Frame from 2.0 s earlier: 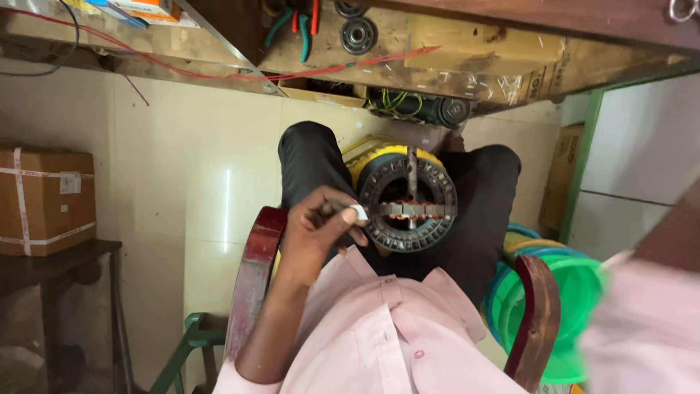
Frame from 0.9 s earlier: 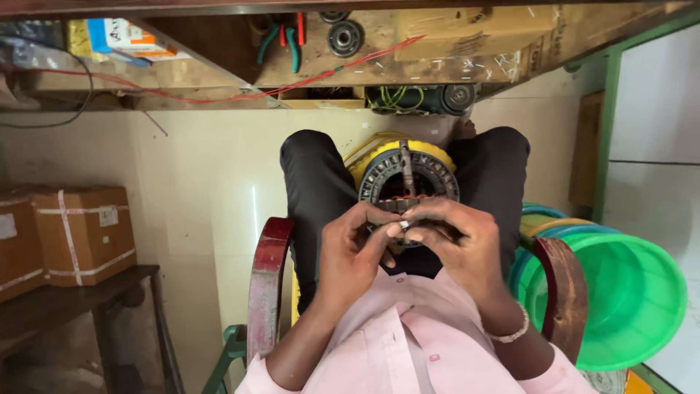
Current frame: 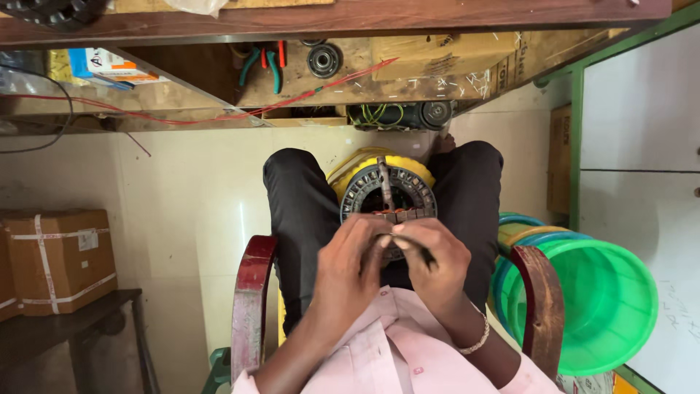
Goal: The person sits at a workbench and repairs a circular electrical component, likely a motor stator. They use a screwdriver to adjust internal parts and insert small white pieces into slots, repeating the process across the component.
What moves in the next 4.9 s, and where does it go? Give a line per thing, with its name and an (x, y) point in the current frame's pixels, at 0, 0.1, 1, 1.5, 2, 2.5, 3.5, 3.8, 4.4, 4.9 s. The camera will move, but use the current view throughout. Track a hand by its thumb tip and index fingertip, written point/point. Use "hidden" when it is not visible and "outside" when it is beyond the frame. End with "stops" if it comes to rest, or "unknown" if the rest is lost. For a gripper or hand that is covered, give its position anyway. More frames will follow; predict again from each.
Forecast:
copper-wound stator with steel shaft: (392, 216) (392, 216) (392, 216) (392, 216) (392, 216) (400, 208) (407, 210) stops
small white insulation piece: (390, 234) (385, 234) (380, 247) (384, 265) (386, 254) (426, 230) (411, 220) stops
left hand: (386, 239)/(386, 229) (379, 238)/(380, 229) (373, 246)/(371, 247) (380, 278)/(378, 254) (384, 263)/(387, 250) (394, 225)/(408, 182) (399, 224)/(409, 204) (398, 232)/(410, 206) (397, 231)/(405, 210) (396, 224)/(403, 213)
right hand: (398, 234)/(405, 227) (390, 238)/(397, 232) (381, 248)/(387, 241) (391, 261)/(391, 261) (398, 250)/(399, 253) (432, 231)/(439, 227) (421, 228)/(420, 223) (422, 226)/(421, 222) (424, 228)/(418, 221) (420, 228)/(412, 225)

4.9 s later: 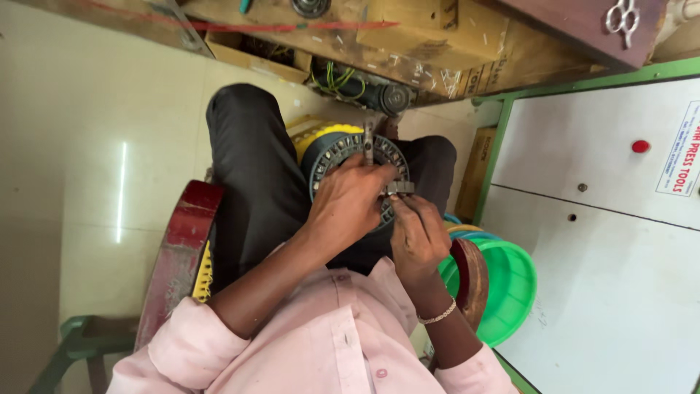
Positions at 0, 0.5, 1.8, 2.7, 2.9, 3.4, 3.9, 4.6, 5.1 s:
copper-wound stator with steel shaft: (381, 186) (381, 193) (378, 189) (377, 187) (378, 186) (377, 200) (379, 199) (386, 169) (384, 168)
small white insulation piece: (392, 195) (384, 201) (379, 198) (379, 196) hidden hidden hidden (432, 223) (446, 210)
left hand: (375, 195)/(385, 185) (381, 210)/(389, 168) (377, 199)/(371, 175) (379, 198)/(370, 177) (376, 207)/(373, 176) (368, 226)/(387, 204) (374, 233)/(389, 206) (382, 182)/(389, 149) (375, 189)/(382, 153)
right hand: (398, 204)/(395, 199) (386, 203)/(408, 182) (381, 204)/(399, 163) (387, 198)/(390, 174) (392, 197)/(401, 173) (402, 230)/(392, 223) (399, 232)/(387, 223) (439, 231)/(433, 224) (444, 212)/(449, 205)

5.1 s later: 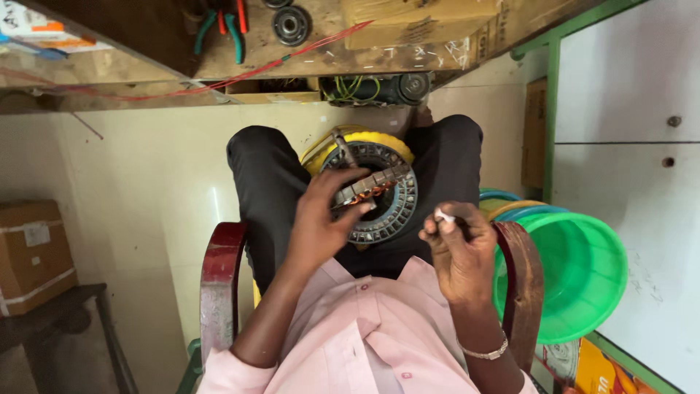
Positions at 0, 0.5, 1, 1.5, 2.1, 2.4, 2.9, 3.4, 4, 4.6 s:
copper-wound stator with steel shaft: (369, 186) (369, 184) (362, 188) (360, 191) (363, 193) (362, 192) (354, 197) (365, 197) stops
small white insulation piece: (443, 216) (377, 212) (370, 222) (390, 215) (373, 205) (370, 201) (371, 200) (369, 204) (366, 202) hidden
right hand: (442, 217)/(444, 210) (376, 208)/(380, 205) (372, 215)/(374, 212) (387, 209)/(386, 207) (392, 206)/(377, 200) (382, 202)/(382, 197) (383, 202)/(383, 197) (383, 211)/(378, 204) (381, 210)/(370, 204) (385, 209)/(371, 203)

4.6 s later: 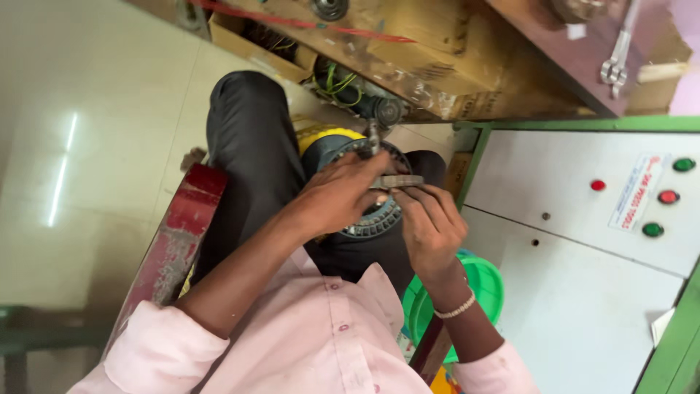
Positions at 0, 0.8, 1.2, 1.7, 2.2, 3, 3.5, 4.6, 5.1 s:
copper-wound stator with steel shaft: (385, 182) (386, 205) (388, 203) (387, 202) (389, 192) (404, 174) (417, 162) (396, 186) (383, 166)
left hand: (384, 198)/(386, 167) (389, 220)/(386, 186) (390, 215)/(380, 191) (386, 216)/(382, 192) (388, 203)/(382, 181) (405, 181)/(397, 151) (412, 154)/(423, 118) (376, 206)/(428, 180) (384, 183)/(400, 155)
right hand: (406, 200)/(401, 189) (394, 221)/(403, 184) (395, 215)/(405, 188) (395, 214)/(407, 187) (398, 202)/(412, 179) (412, 189)/(432, 159) (410, 248)/(409, 203) outside outside

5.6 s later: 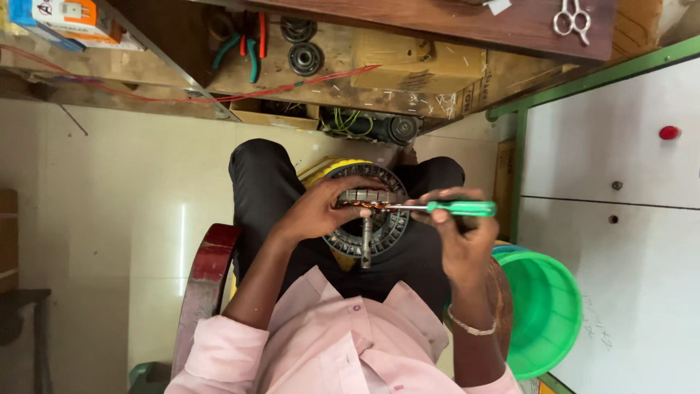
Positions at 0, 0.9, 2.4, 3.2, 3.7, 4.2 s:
green-handled screwdriver: (440, 208) (419, 210) (422, 221) (431, 197) (413, 202) (413, 201)
left hand: (370, 216)/(382, 187) (374, 204)/(380, 175) (370, 199)/(376, 172) (368, 208)/(374, 181) (369, 206)/(378, 177) (360, 210)/(377, 181)
right hand: (437, 209)/(443, 196) (402, 207)/(413, 197) (403, 213)/(417, 210) (412, 202)/(427, 182) (392, 202)/(409, 192) (403, 206)/(411, 196)

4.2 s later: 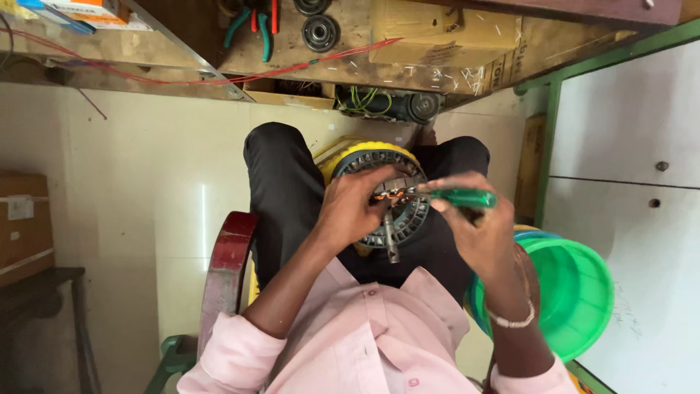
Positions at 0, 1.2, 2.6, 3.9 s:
copper-wound stator with steel shaft: (386, 193) (393, 194) (383, 210) (383, 210)
green-handled screwdriver: (446, 197) (448, 215) outside outside
steel scissors: hidden hidden outside (667, 1)
left hand: (385, 203)/(404, 173) (393, 204)/(405, 174) outside outside
right hand: (433, 199)/(442, 189) (429, 209)/(438, 200) outside (600, 71)/(629, 37)

